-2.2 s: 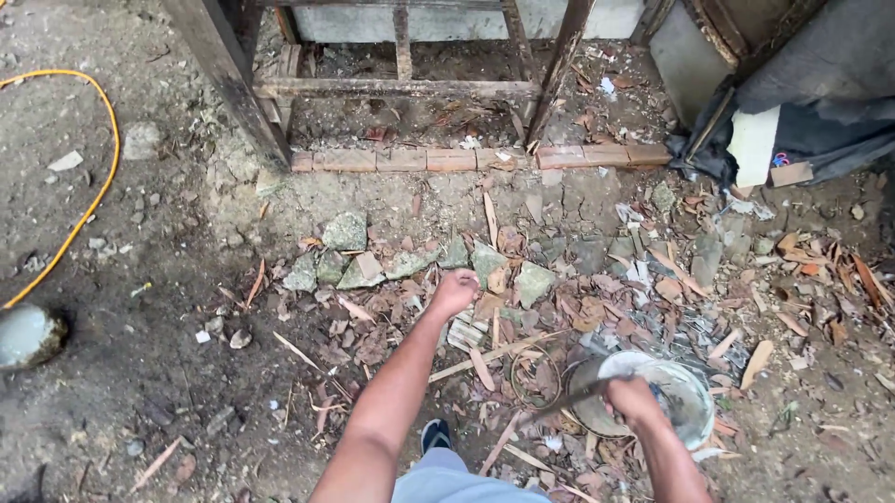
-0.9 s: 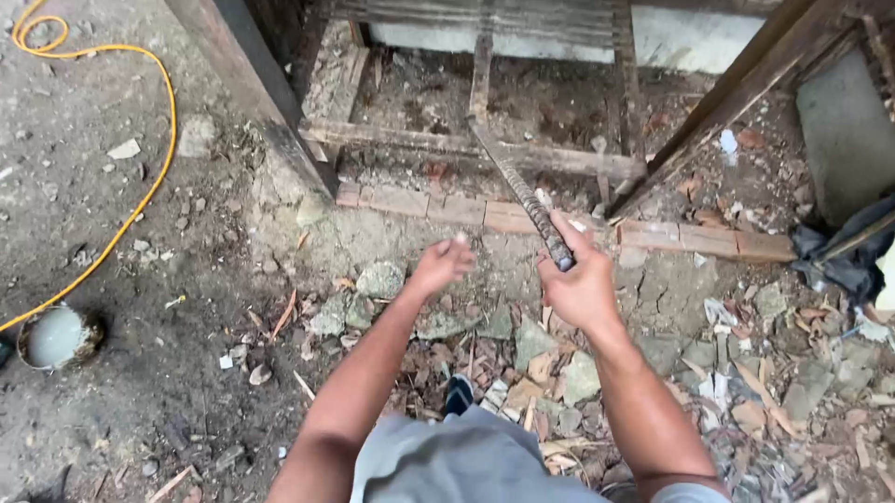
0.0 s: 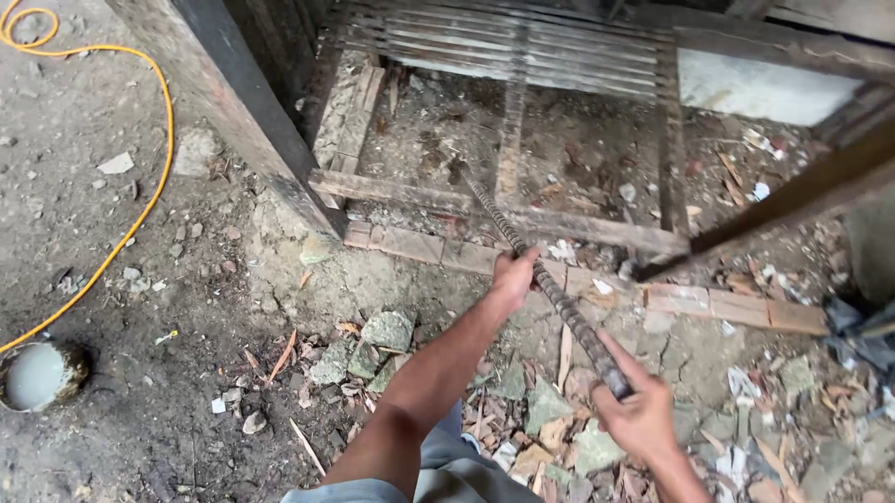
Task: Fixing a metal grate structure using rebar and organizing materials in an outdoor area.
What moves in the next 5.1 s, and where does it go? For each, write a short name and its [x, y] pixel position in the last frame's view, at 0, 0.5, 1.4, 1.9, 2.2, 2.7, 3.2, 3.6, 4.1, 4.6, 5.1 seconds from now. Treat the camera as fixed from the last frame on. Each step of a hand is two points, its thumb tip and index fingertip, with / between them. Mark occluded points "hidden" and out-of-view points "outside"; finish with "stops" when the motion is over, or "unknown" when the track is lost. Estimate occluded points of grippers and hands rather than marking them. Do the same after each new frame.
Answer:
ribbed steel rebar pry bar: [538, 277] [428, 177] [345, 87] [294, 90] [292, 98] [292, 94] [291, 88] [313, 129] [305, 128] [288, 87] [318, 123]
left hand: [539, 248]/[538, 258] [438, 176]/[437, 184] [357, 102]/[357, 95] [318, 110]/[326, 109] [316, 115]/[319, 117] [310, 120]/[314, 126] [308, 107]/[314, 121] [317, 174]/[325, 202] [308, 169]/[312, 196] [294, 118]/[301, 143] [319, 173]/[322, 201]
right hand: [601, 389]/[602, 333] [483, 245]/[482, 206] [356, 142]/[369, 111] [281, 141]/[290, 123] [268, 148]/[283, 129] [270, 164]/[296, 142] [265, 150]/[289, 131] [296, 226]/[300, 234] [295, 236]/[298, 248] [265, 175]/[270, 186] [300, 230]/[308, 241]

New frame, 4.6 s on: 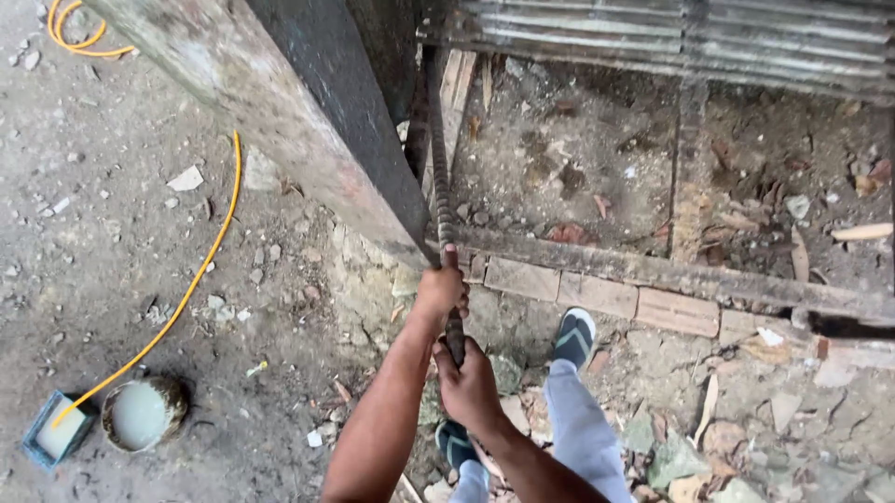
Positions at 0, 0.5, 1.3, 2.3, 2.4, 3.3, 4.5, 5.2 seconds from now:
ribbed steel rebar pry bar: [443, 210] [448, 209] [445, 208] [704, 289] [718, 286] [720, 261] [702, 230] [707, 286]
left hand: [450, 245]/[459, 278] [456, 276]/[461, 311] [457, 279]/[453, 304] [717, 313]/[713, 316] [736, 314]/[732, 317] [735, 280]/[733, 289] [719, 243]/[702, 259] [717, 371]/[696, 381]
right hand: [435, 347]/[440, 356] [445, 357]/[452, 367] [437, 359]/[439, 368] [741, 459]/[742, 477] [761, 460]/[763, 477] [744, 417]/[742, 431] [684, 394]/[680, 407] [675, 432]/[673, 450]

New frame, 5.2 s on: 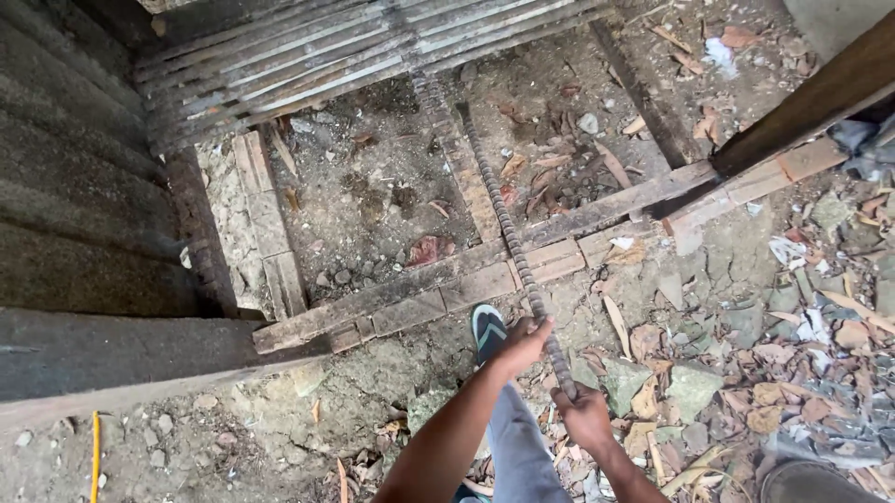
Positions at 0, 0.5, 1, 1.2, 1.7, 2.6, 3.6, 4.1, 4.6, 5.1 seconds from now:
ribbed steel rebar pry bar: [513, 249] [483, 244] [461, 234] [461, 230] [461, 222] [458, 217] [432, 231] [401, 211] [394, 212] [388, 213]
short broken bamboo slat: hidden hidden hidden hidden hidden hidden hidden [481, 32] [482, 40] [499, 27]
left hand: [555, 319]/[551, 333] [508, 304]/[508, 316] [471, 297]/[473, 314] [474, 302]/[476, 317] [472, 310]/[466, 318] [459, 337]/[440, 326] [397, 261]/[388, 249] [402, 87]/[387, 67] [401, 72]/[402, 48] [417, 41]/[419, 29]
right hand: [555, 390]/[561, 406] [496, 396]/[499, 414] [449, 381]/[450, 400] [459, 383]/[460, 400] [460, 380]/[461, 393] [465, 360]/[469, 379] [431, 329]/[432, 342] [395, 289]/[420, 283] unknown

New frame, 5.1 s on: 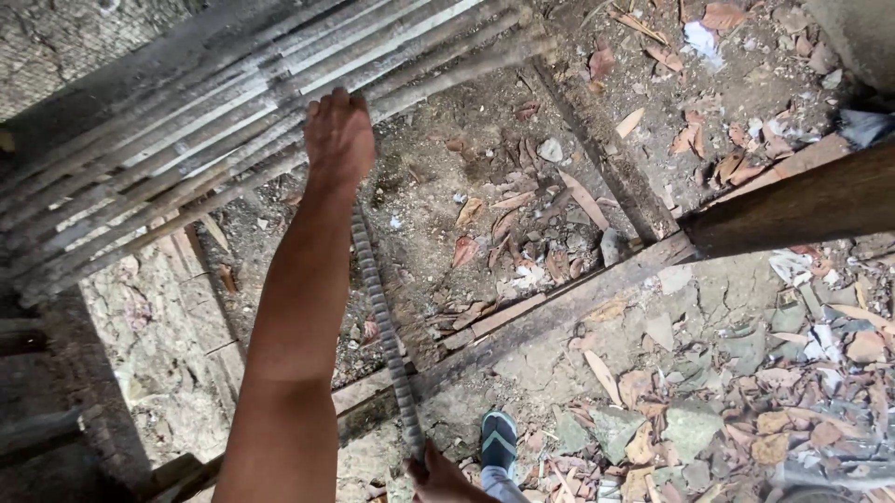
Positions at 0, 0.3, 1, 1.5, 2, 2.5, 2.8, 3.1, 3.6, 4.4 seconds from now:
ribbed steel rebar pry bar: [380, 314] [406, 330] [454, 310] [429, 310] stops
short broken bamboo slat: [447, 81] [447, 95] [421, 329] [346, 392] [204, 305] [138, 247] [130, 225] [142, 220] [96, 259] outside
long bamboo slat: hidden hidden hidden hidden [254, 186] [254, 186] [252, 186] [269, 179] [268, 174] [358, 416]
left hand: [352, 127]/[350, 110] [364, 184]/[341, 156] [425, 447]/[420, 437] outside [300, 455]/[289, 441] [279, 426]/[264, 424] [284, 419]/[264, 421] [282, 414]/[263, 418] [278, 415]/[255, 417] outside
right hand: [403, 465]/[416, 452] [424, 448]/[429, 445] [494, 468]/[529, 433] [397, 492]/[403, 469] [339, 346]/[339, 334] [221, 219]/[212, 198] [211, 199]/[189, 181] [216, 188]/[210, 176] [212, 229]/[194, 215] outside

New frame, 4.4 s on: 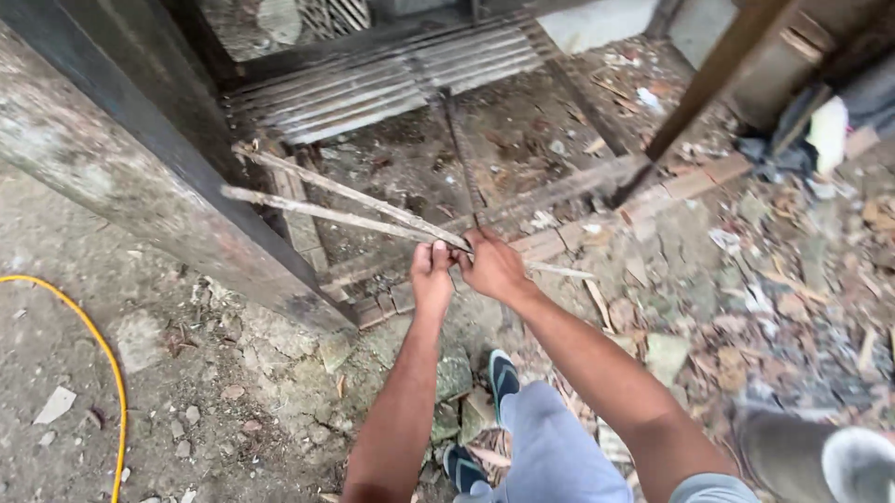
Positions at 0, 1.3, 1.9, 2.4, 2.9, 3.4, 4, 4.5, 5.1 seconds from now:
short broken bamboo slat: [357, 197] [796, 477] outside outside outside outside outside outside hidden
long bamboo slat: [408, 233] [747, 430] outside outside outside outside outside outside hidden
left hand: [441, 244]/[447, 247] outside outside outside outside outside outside outside outside
right hand: [461, 255]/[469, 238] outside outside outside outside outside outside outside outside

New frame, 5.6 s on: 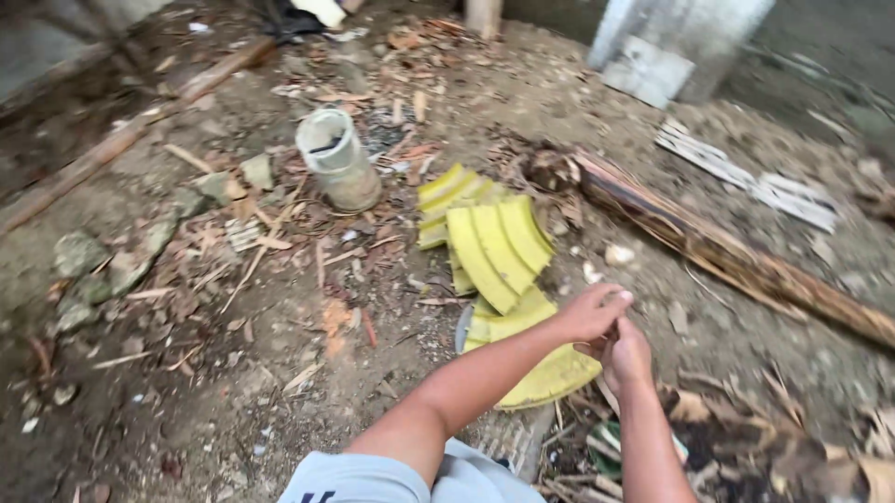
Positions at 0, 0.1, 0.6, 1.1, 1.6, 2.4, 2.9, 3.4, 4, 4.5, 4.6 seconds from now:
left hand: [625, 300]/[618, 290] [565, 274]/[562, 273] [361, 272]/[369, 269] [225, 276]/[233, 273] [175, 233]/[186, 233] [145, 185]/[149, 181] [75, 172]/[80, 169] [4, 163]/[9, 161] outside outside outside
right hand: [625, 311]/[596, 305] [581, 296]/[561, 301] [393, 269]/[381, 286] [251, 259]/[249, 275] [198, 205]/[200, 215] [157, 149]/[158, 156] [76, 149]/[78, 155] [14, 135]/[17, 140] outside/[3, 135] [17, 156]/[30, 158] [25, 163]/[44, 161]

